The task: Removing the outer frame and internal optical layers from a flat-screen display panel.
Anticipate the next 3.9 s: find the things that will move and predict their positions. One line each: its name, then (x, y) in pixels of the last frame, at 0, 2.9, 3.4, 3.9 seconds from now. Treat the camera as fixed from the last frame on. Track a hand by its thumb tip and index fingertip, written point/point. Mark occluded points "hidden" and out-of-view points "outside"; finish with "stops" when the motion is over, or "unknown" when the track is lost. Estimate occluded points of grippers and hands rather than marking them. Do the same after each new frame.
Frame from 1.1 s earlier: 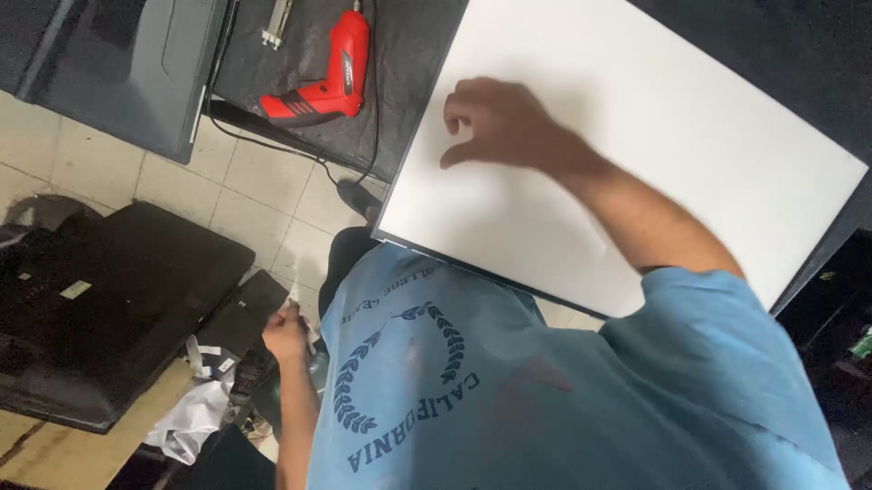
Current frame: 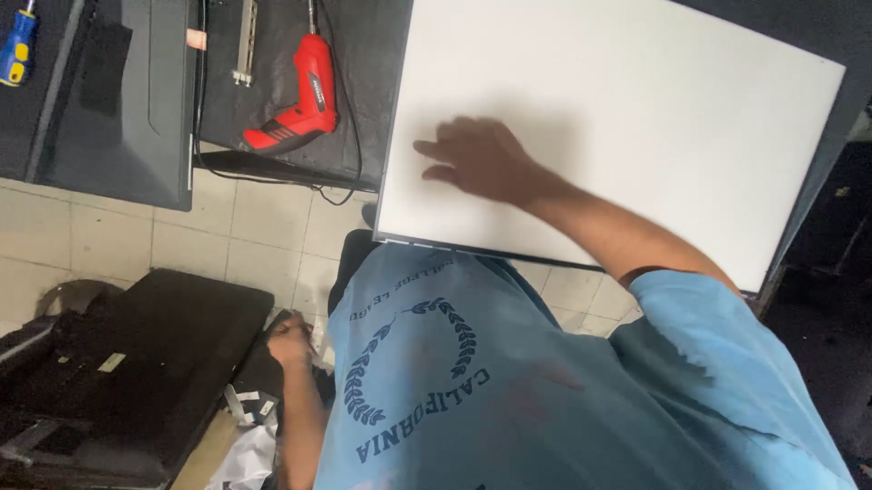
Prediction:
left hand: (292, 316)/(302, 324) (381, 276)/(379, 303) (367, 281)/(365, 294) (302, 239)/(297, 238)

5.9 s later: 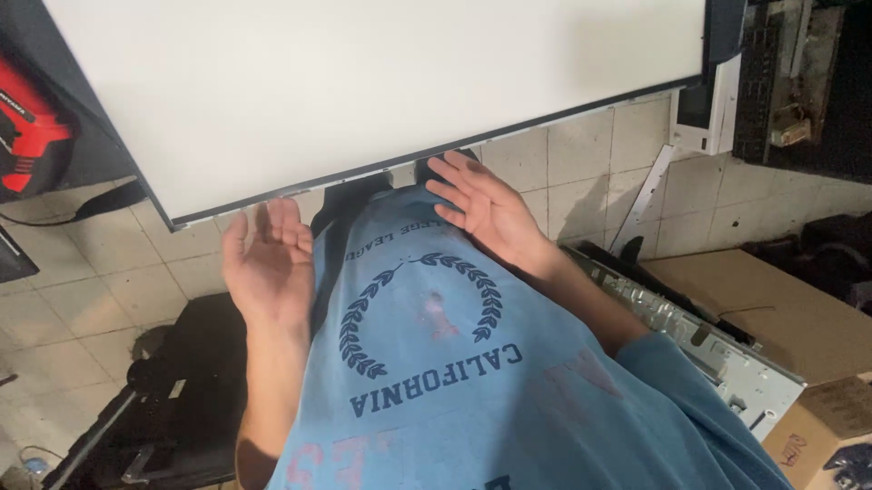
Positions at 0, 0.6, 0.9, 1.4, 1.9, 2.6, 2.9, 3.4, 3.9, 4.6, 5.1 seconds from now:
left hand: (240, 221)/(264, 210) (253, 199)/(269, 200) (264, 205)/(281, 205) (277, 214)/(296, 210) (278, 216)/(294, 214) (279, 213)/(294, 213) (279, 213)/(294, 212) (281, 210)/(287, 215) (279, 219)/(294, 219) (269, 211)/(281, 210) (252, 194)/(274, 199)
right hand: (468, 171)/(446, 154) (510, 140)/(500, 132) (526, 160)/(516, 142) (540, 162)/(517, 143) (545, 163)/(516, 147) (550, 160)/(535, 141) (593, 147)/(573, 130) (618, 124)/(601, 104) (639, 141)/(612, 132) (681, 118)/(710, 98) (436, 187)/(448, 200)

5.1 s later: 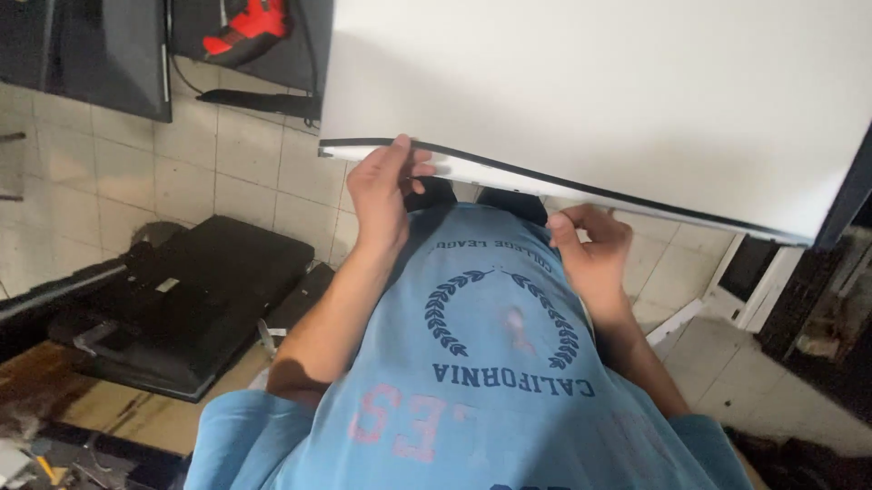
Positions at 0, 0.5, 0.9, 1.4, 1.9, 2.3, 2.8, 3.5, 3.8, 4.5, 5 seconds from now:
thin black plastic frame strip: (559, 181) (544, 191) (540, 189) (544, 191) (539, 190) (539, 187) (525, 181) (516, 177) (519, 178) (548, 184) (547, 187)
left hand: (405, 138)/(416, 152) (411, 164)/(422, 174) (416, 163)/(431, 176) (392, 156)/(419, 175) (310, 143)/(313, 132) (320, 143)/(332, 118) (317, 133)/(330, 105) (314, 126)/(329, 102) (314, 130)/(329, 107) (269, 94)/(281, 84) unknown
right hand: (552, 210)/(552, 228) (514, 208)/(509, 214) (461, 199)/(467, 188) (456, 176)/(457, 164) (433, 172)/(440, 165) (424, 171)/(418, 139) (428, 158)/(411, 132) (397, 146)/(385, 150) (407, 149)/(386, 146) (410, 174)/(419, 106) (418, 163)/(419, 115)

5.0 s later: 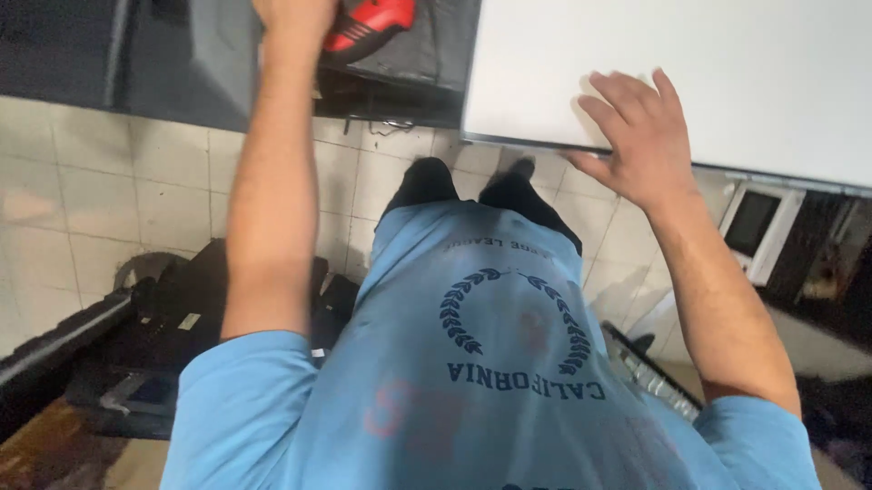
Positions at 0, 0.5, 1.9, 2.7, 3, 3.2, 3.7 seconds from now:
right hand: (564, 153)/(582, 100) (569, 182)/(585, 177) (618, 163)/(604, 166) (616, 163)/(598, 167) (614, 162)/(594, 167) stops

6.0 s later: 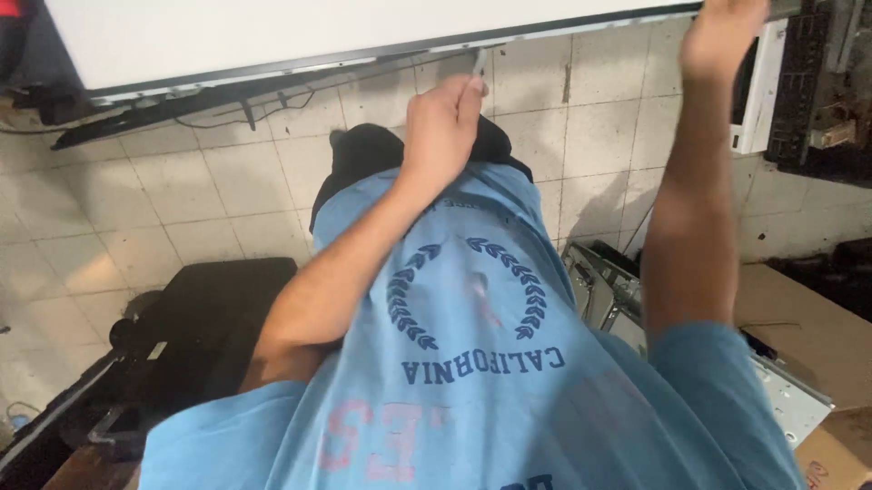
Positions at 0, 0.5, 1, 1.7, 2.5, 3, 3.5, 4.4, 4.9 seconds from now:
thin metal pry blade: (478, 65) (349, 77) (334, 74) (328, 75) (396, 47) (436, 40) (506, 30) (592, 21) (593, 18)
left hand: (473, 84)/(483, 104) (351, 95)/(367, 92) (332, 90)/(357, 95) (329, 91)/(354, 103) (390, 49)/(384, 95) (436, 45)/(441, 89) (505, 34)/(497, 77) (588, 36)/(582, 56) (574, 47)/(579, 49)

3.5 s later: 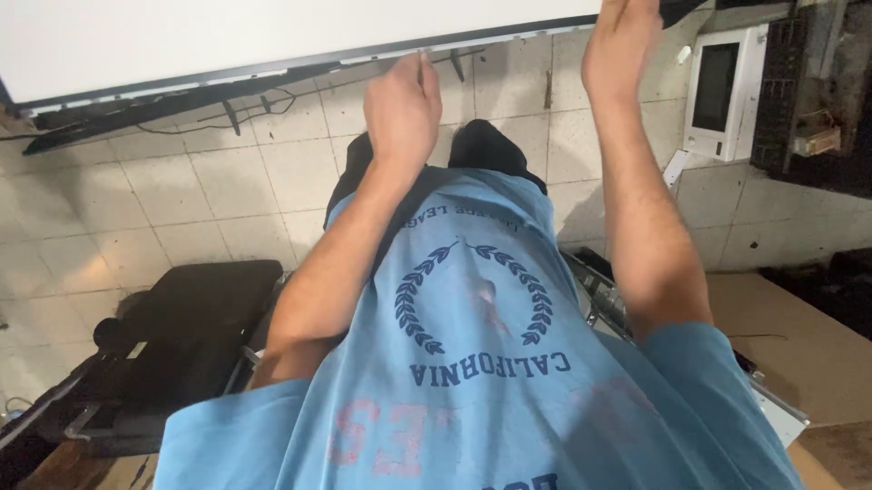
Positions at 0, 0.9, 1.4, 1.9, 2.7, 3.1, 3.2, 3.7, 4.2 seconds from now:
thin metal pry blade: (424, 54) (512, 45) (516, 41) (525, 39) (591, 41) (536, 40) (522, 40) (449, 39) (288, 126)
left hand: (423, 59)/(420, 99) (509, 60)/(506, 78) (500, 69)/(507, 71) (512, 70)/(508, 84) (587, 51)/(569, 80) (579, 44)/(566, 67) (583, 40)/(567, 74) (450, 59)/(447, 91) (292, 141)/(313, 149)
right hand: outside outside outside outside outside outside outside (562, 41)/outside (378, 93)/(380, 75)

